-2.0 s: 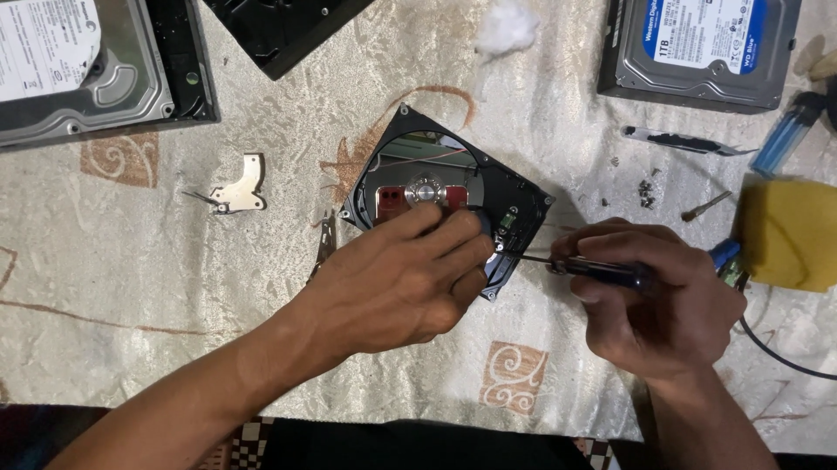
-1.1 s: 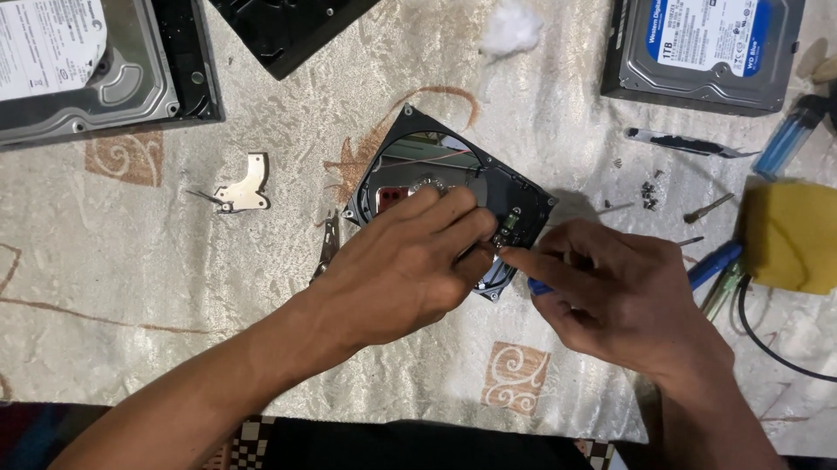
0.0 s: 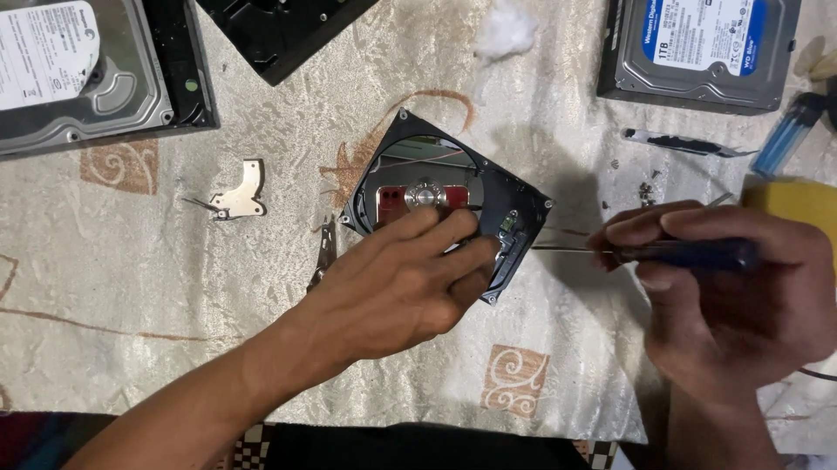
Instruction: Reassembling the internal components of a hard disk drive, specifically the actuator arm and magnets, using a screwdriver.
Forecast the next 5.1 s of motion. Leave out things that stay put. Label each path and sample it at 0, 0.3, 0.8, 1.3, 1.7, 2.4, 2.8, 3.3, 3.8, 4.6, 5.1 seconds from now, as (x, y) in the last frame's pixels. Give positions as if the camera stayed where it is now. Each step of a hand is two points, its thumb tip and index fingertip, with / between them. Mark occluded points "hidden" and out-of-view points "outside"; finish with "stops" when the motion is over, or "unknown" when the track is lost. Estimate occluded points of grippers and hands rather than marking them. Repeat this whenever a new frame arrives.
blue-handled screwdriver: (647, 252) (605, 251) (602, 255) (700, 237) (605, 270) (603, 293) (603, 293) (603, 293) (603, 293) hidden hidden
green precision screwdriver: (721, 291) (721, 291) (721, 291) (721, 291) (721, 291) (721, 291) (721, 291) (764, 297) hidden (594, 254) (557, 240)
left hand: (485, 264)/(460, 276) (474, 278)/(467, 276) (477, 275)/(465, 279) (461, 278)/(460, 278) (479, 274)/(482, 265) (492, 273)/(483, 270) (478, 271)/(476, 269) (481, 280)/(489, 260) (486, 273)/(478, 271) (475, 287)/(500, 258) (467, 294)/(489, 265)
right hand: (653, 262)/(690, 224) (608, 265)/(683, 234) (593, 265)/(663, 235) (707, 233)/(744, 190) (581, 288)/(590, 232) (706, 228)/(700, 198) (752, 269)/(762, 251) (714, 342)/(735, 352) (790, 324)/(778, 245) (572, 280)/(567, 276) (558, 274)/(570, 262)

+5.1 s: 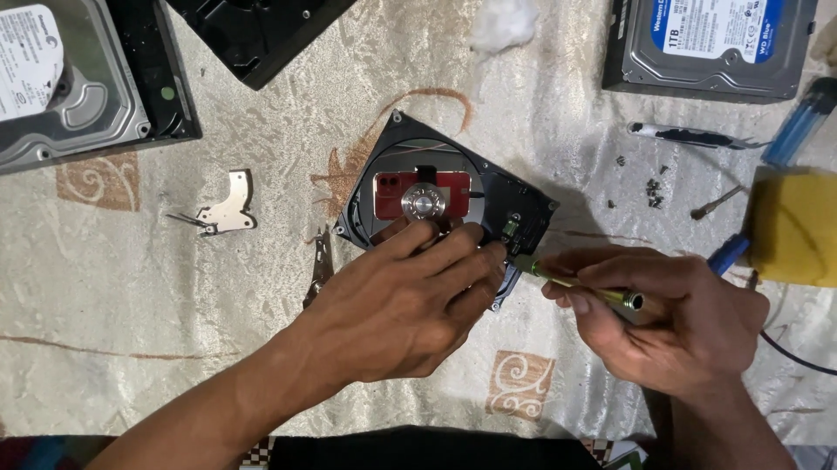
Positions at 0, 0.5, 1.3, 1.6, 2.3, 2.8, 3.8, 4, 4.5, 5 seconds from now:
open hard drive with exposed platter: (446, 209) (446, 209) (446, 209) (446, 209) (446, 209) (446, 209) (446, 209) (446, 209) (438, 205) (426, 199)
green precision screwdriver: (575, 281) (556, 281) (549, 278) (531, 282) (531, 276) (554, 263) (547, 279) (563, 285) (537, 256) (546, 205)
left hand: (471, 304)/(493, 273) (475, 305)/(486, 273) (471, 313)/(475, 280) (467, 309)/(478, 277) (468, 324)/(473, 288) (548, 323)/(543, 254) (567, 313)/(567, 263) (556, 294)/(585, 254) (479, 291)/(516, 152) (477, 274)/(482, 121)
right hand: (566, 284)/(578, 269) (539, 293)/(548, 291) (541, 311)/(588, 281) (581, 444)/(566, 278) (598, 321)/(531, 270) (555, 255)/(646, 314) (536, 300)/(622, 283) (533, 279)/(627, 298) (516, 283)/(525, 244) (515, 238)/(520, 203)

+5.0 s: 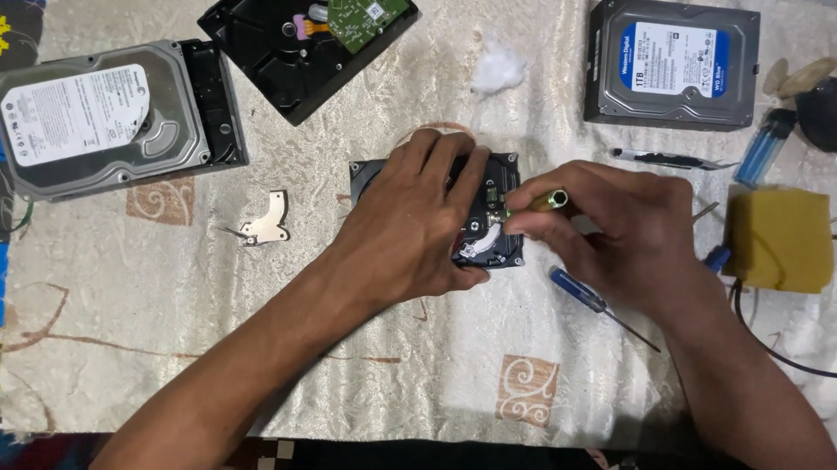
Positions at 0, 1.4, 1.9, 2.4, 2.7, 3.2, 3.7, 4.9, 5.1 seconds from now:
green precision screwdriver: (536, 205) (764, 195) outside outside (821, 206) (712, 212) (697, 220) (701, 232) (615, 235)
left hand: (483, 280)/(483, 145) (478, 283)/(495, 148) (642, 252)/(663, 234) (641, 210)/(643, 208) (627, 202)/(629, 213) (470, 242)/(481, 243) (469, 254)/(465, 262) (454, 272)/(460, 250) (456, 278)/(470, 246)
right hand: (512, 231)/(515, 205) (786, 199)/(771, 178) outside (820, 181)/(807, 210) (794, 182)/(790, 210) (692, 197)/(687, 202) (670, 213)/(719, 205) (706, 217)/(744, 193) (586, 243)/(647, 200)

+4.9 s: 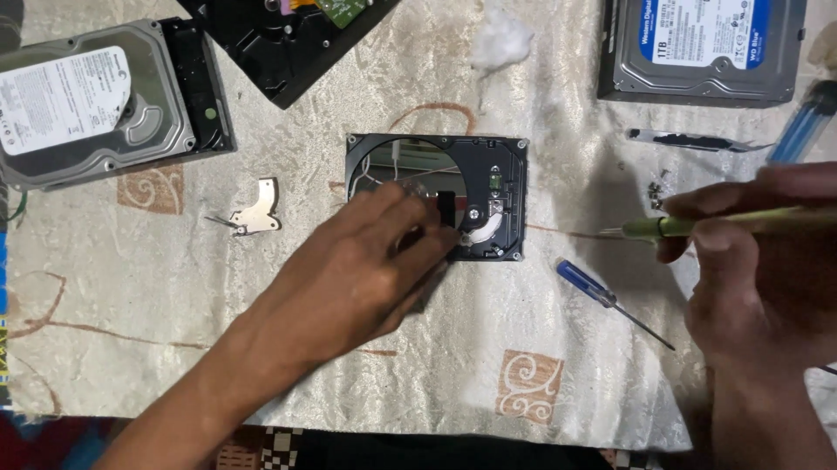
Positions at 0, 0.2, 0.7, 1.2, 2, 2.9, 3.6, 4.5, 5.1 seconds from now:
green precision screwdriver: (713, 225) (610, 229) (527, 239) (514, 241) (484, 254) (500, 259) (477, 259) (482, 259) (492, 265)
left hand: (440, 266)/(446, 242) (442, 272)/(457, 238) (432, 273)/(447, 240) (426, 272)/(442, 242) (449, 256)/(474, 227) (494, 261)/(494, 238) (486, 271)/(480, 240) (443, 260)/(427, 259) (449, 253)/(423, 263)
right hand: (719, 207)/(765, 181) (577, 237)/(648, 190) (503, 256)/(536, 221) (487, 257)/(505, 235) (463, 267)/(492, 239) (474, 281)/(603, 292) (458, 292)/(443, 276) (465, 276)/(474, 261) (479, 259)/(481, 282)

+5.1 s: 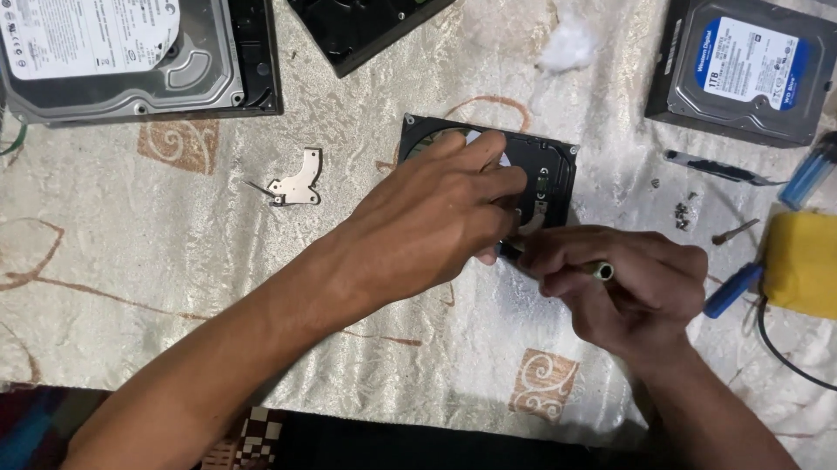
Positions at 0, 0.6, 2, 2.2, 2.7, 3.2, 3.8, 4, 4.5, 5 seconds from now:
green precision screwdriver: (569, 264) (551, 261) (753, 260) (742, 237) (832, 215) (734, 202) (744, 182) (666, 189) (616, 191) (622, 193)
white cotton wad: (568, 46) (568, 46) (568, 46) (568, 46) (568, 46) (592, 36) (626, 23) (616, 5) stops
left hand: (499, 248)/(473, 255) (502, 243)/(484, 247) (450, 263)/(474, 101) (462, 265)/(474, 103) (463, 257)/(492, 102) (528, 56)/(608, 19) (575, 68)/(653, 57) (511, 82)/(549, 37) (372, 196)/(373, 182) (385, 285)/(370, 246)
right hand: (562, 257)/(549, 279) (545, 276)/(522, 264) (780, 249)/(732, 219) (766, 235)/(732, 192) (816, 210)/outside (709, 188)/(716, 162) (741, 178)/(738, 147) (659, 187)/(668, 155) (630, 204)/(644, 183) (638, 209)/(643, 205)

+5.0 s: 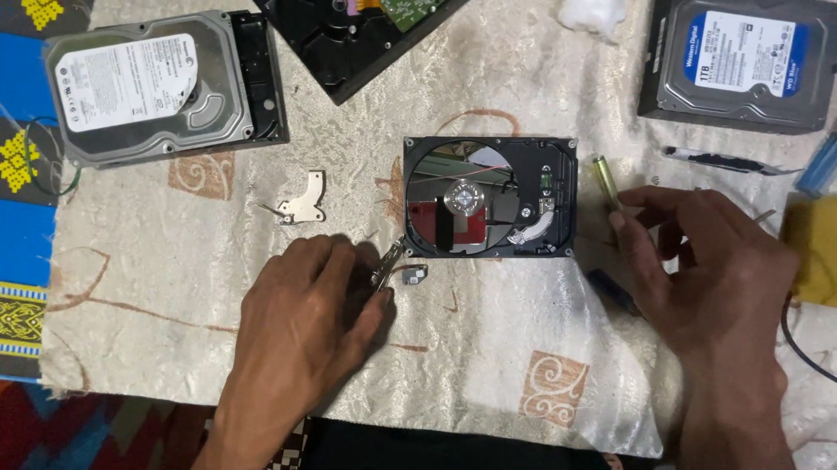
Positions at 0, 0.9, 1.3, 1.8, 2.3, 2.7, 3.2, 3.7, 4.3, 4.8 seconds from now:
actuator arm with orange ribbon cable: (385, 269) (456, 314) (465, 317) (471, 320) (477, 321) (483, 316) (492, 291) (526, 269) (521, 277) (519, 284)
left hand: (383, 295)/(368, 259) (463, 336)/(446, 310) (475, 341)/(453, 319) (475, 338)/(459, 320) (478, 336)/(456, 327) (481, 335)/(460, 323) (501, 318)/(480, 299) (539, 293)/(509, 279) (506, 285)/(512, 259) (490, 271)/(494, 256)
right hand: (627, 211)/(632, 206) (510, 321)/(512, 315) (504, 328)/(498, 309) (503, 334)/(510, 322) (521, 313)/(513, 309) (520, 326)/(519, 279) (542, 326)/(564, 307) (531, 301)/(564, 273) (532, 306)/(543, 270) (529, 318)/(541, 287)

